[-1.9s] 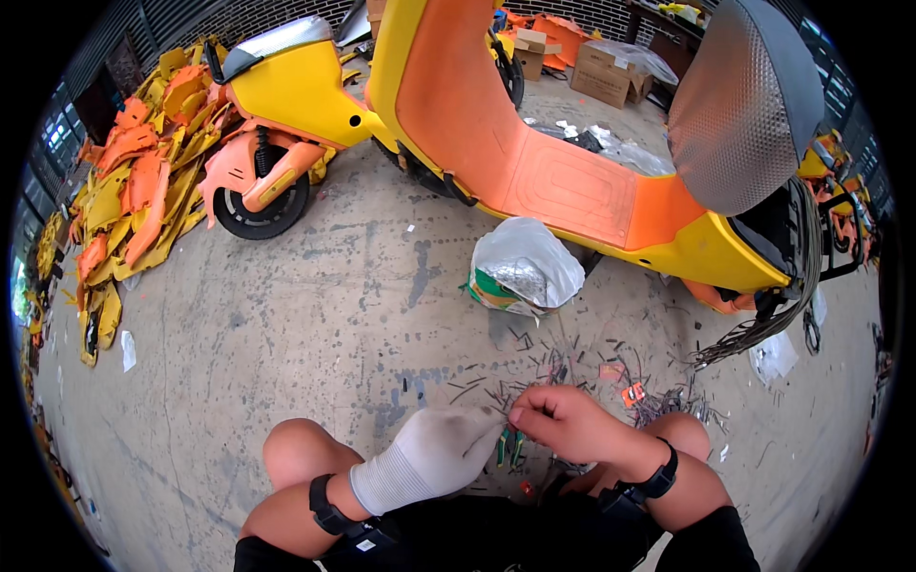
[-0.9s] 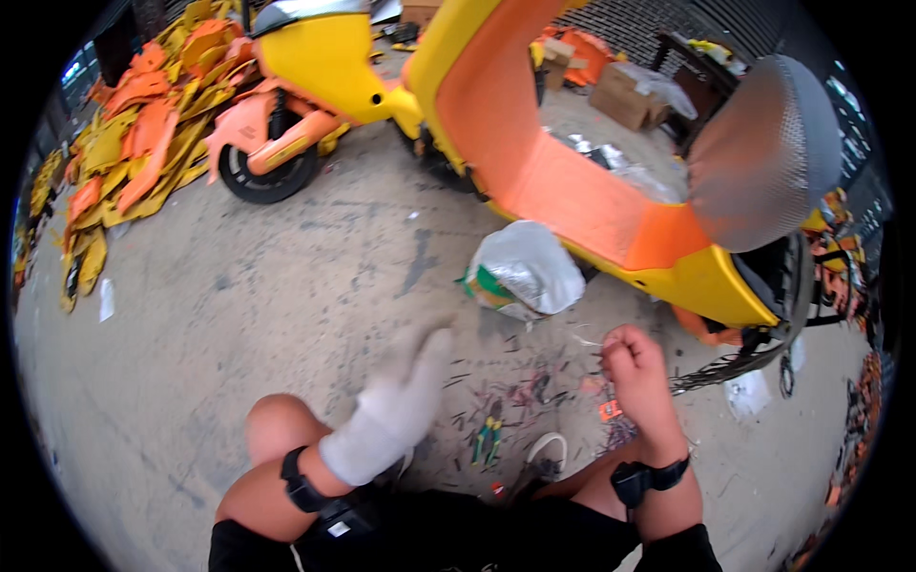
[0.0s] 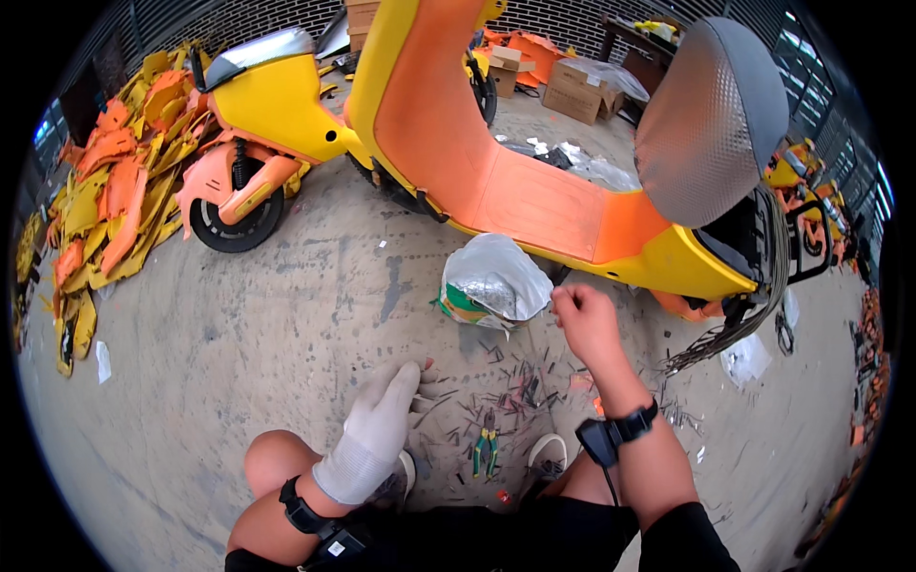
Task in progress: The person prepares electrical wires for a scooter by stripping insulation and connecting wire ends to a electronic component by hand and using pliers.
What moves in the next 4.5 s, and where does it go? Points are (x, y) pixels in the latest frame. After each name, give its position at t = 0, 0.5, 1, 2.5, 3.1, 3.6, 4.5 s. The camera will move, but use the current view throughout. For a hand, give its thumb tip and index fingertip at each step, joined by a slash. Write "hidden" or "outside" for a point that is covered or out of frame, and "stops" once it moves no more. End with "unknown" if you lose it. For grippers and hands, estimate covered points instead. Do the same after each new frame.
thin silvery wire strand: (541, 292) (535, 316) (525, 330) hidden hidden hidden hidden
short dark wire piece: hidden hidden hidden hidden hidden (396, 328) (487, 432)
left hand: (408, 369)/(426, 368) (395, 382)/(406, 374) (372, 369)/(383, 351) (315, 532)/(322, 532) outside (338, 386)/(342, 364) (476, 435)/(487, 439)
right hand: (555, 293)/(557, 300) (547, 311)/(548, 314) (536, 333)/(540, 335) (467, 394)/(465, 386) (450, 384)/(448, 380) (399, 330)/(384, 309) (496, 438)/(492, 426)

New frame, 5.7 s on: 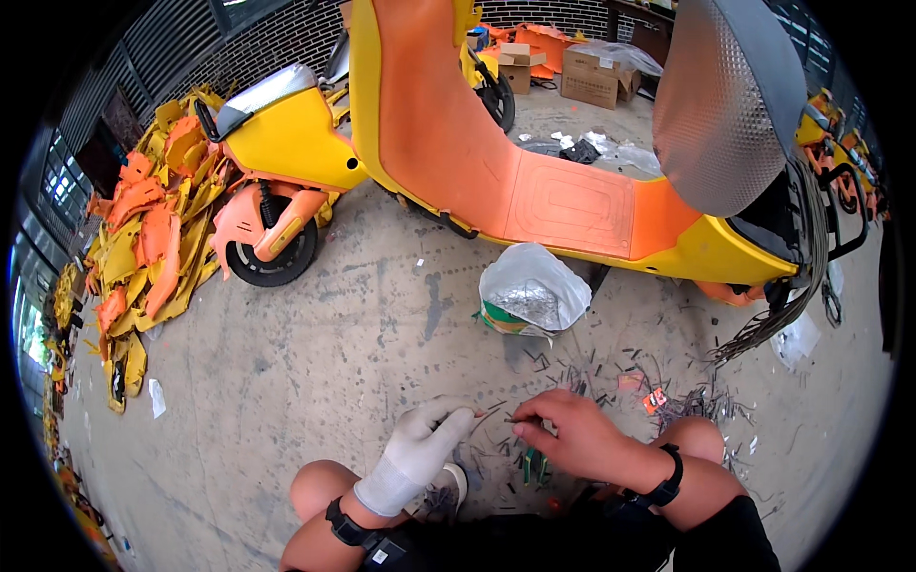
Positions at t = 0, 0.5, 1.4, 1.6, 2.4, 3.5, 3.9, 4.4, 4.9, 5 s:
short dark wire piece: (495, 413) (509, 425) (564, 301) (567, 280) hidden hidden hidden hidden hidden hidden
left hand: (464, 415)/(473, 417) (498, 426)/(508, 435) (456, 386)/(480, 393) (475, 379)/(495, 387) (442, 389)/(462, 395) (417, 388)/(441, 396) (437, 389)/(455, 395) (426, 387)/(445, 393) stops
right hand: (520, 433)/(520, 419) (518, 429)/(518, 418) (563, 301)/(567, 300) (564, 275)/(569, 276) (569, 288)/(573, 273) (550, 280)/(550, 279) (553, 287)/(565, 260) (556, 280)/(563, 263) (561, 269)/(554, 272) (564, 265)/(558, 269)

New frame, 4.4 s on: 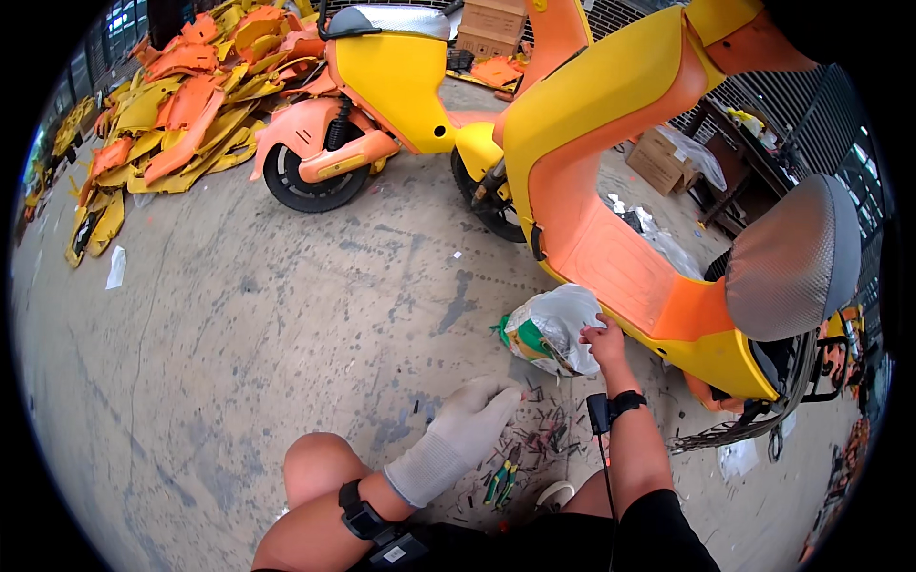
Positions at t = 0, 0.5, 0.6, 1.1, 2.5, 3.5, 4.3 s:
left hand: (515, 393)/(516, 403) (510, 392)/(511, 397) (512, 392)/(512, 398) (512, 392)/(512, 399) (510, 379)/(517, 384) (480, 389)/(488, 396) (480, 392)/(489, 393)
right hand: (587, 328)/(596, 315) (595, 320)/(588, 320) (600, 318)/(594, 319) (602, 317)/(595, 320) (520, 394)/(522, 395) (504, 447)/(503, 443) (524, 438)/(523, 440)

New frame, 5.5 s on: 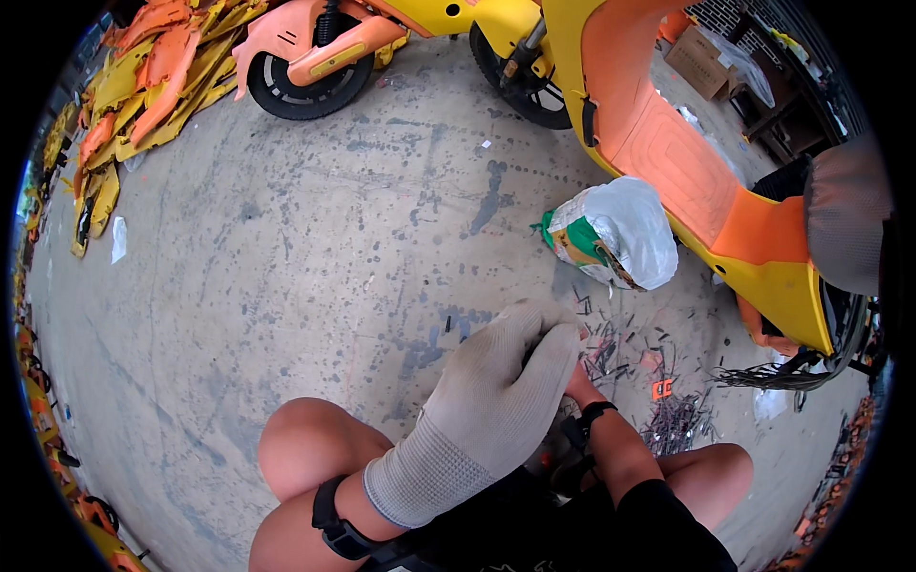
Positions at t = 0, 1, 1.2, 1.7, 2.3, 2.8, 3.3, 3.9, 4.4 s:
small bunch of short wire scraps: hidden (618, 359) (626, 382) (632, 422) (640, 435) (640, 430) (702, 405) (639, 417) (643, 428)
left hand: (559, 333)/(566, 339) (609, 393)/(601, 363) (622, 414)/(613, 384) (629, 426)/(613, 435) (626, 439)/(612, 458) (624, 427)/(618, 438) (612, 406)/(605, 416) (627, 422)/(616, 427) (631, 437)/(618, 451)
right hand: (546, 365)/(547, 367) (638, 359)/(627, 363) (638, 373)/(627, 376) (650, 419)/(636, 419) (659, 436)/(642, 436) (671, 445)/(656, 441) (716, 417)/(700, 413) (670, 431)/(649, 431) (658, 432)/(641, 431)

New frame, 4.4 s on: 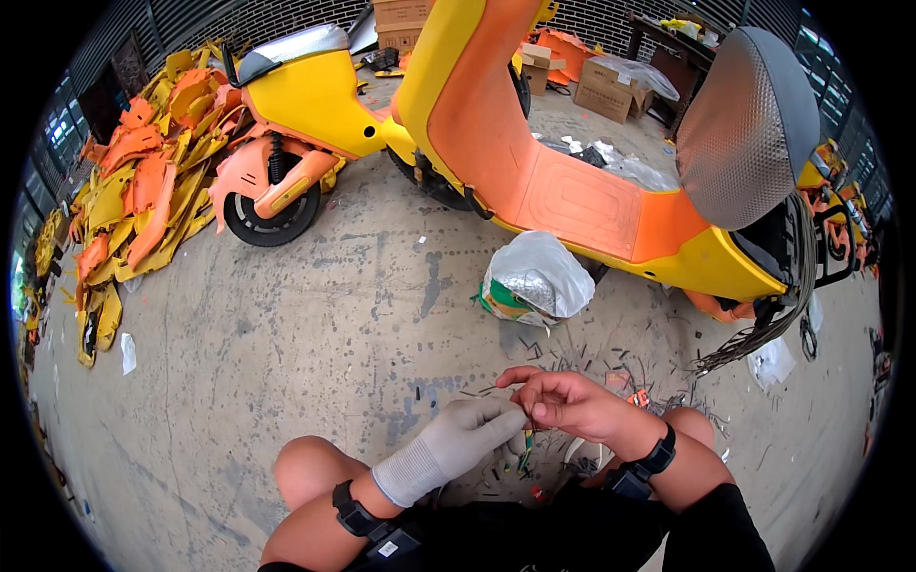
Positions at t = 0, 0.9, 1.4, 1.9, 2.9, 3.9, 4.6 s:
small bunch of short wire scraps: (527, 413) (546, 369) (520, 406) (532, 372) hidden hidden hidden
left hand: (519, 422)/(519, 438) (509, 414)/(513, 419) (512, 414)/(521, 422) (502, 399)/(515, 401) (474, 343)/(493, 349) (283, 353)/(301, 319) (367, 460)/(363, 458)
right hand: (534, 411)/(525, 416) (549, 377)/(545, 381) (521, 416)/(508, 393) (533, 378)/(530, 379) (583, 269)/(580, 269) (555, 273)/(558, 254) (627, 312)/(624, 304)

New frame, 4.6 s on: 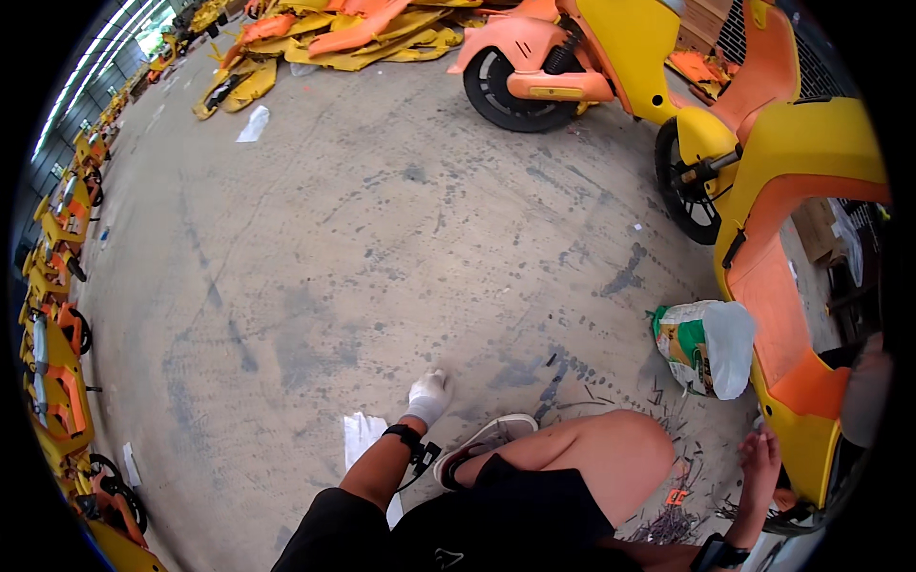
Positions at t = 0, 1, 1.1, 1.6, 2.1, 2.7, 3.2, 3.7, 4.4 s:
long thin pinkish wire: hidden hidden (467, 334) (799, 440) (734, 481) (710, 465) (713, 470) (718, 475) (696, 498)
left hand: (450, 382)/(445, 377) (458, 331)/(454, 331) (465, 319)/(465, 323) (774, 471)/(769, 444) (711, 472)/(712, 457) (697, 469)/(701, 453) (698, 474)/(711, 450) (702, 480)/(713, 461) (690, 502)/(684, 495)
right hand: (765, 435)/(763, 426) (746, 456)/(746, 446) (739, 448)/(738, 436) (766, 492)/(765, 477) (741, 503)/(763, 495) (709, 483)/(724, 471) (708, 486)/(723, 474) (714, 491)/(729, 479) (694, 506)/(709, 498)

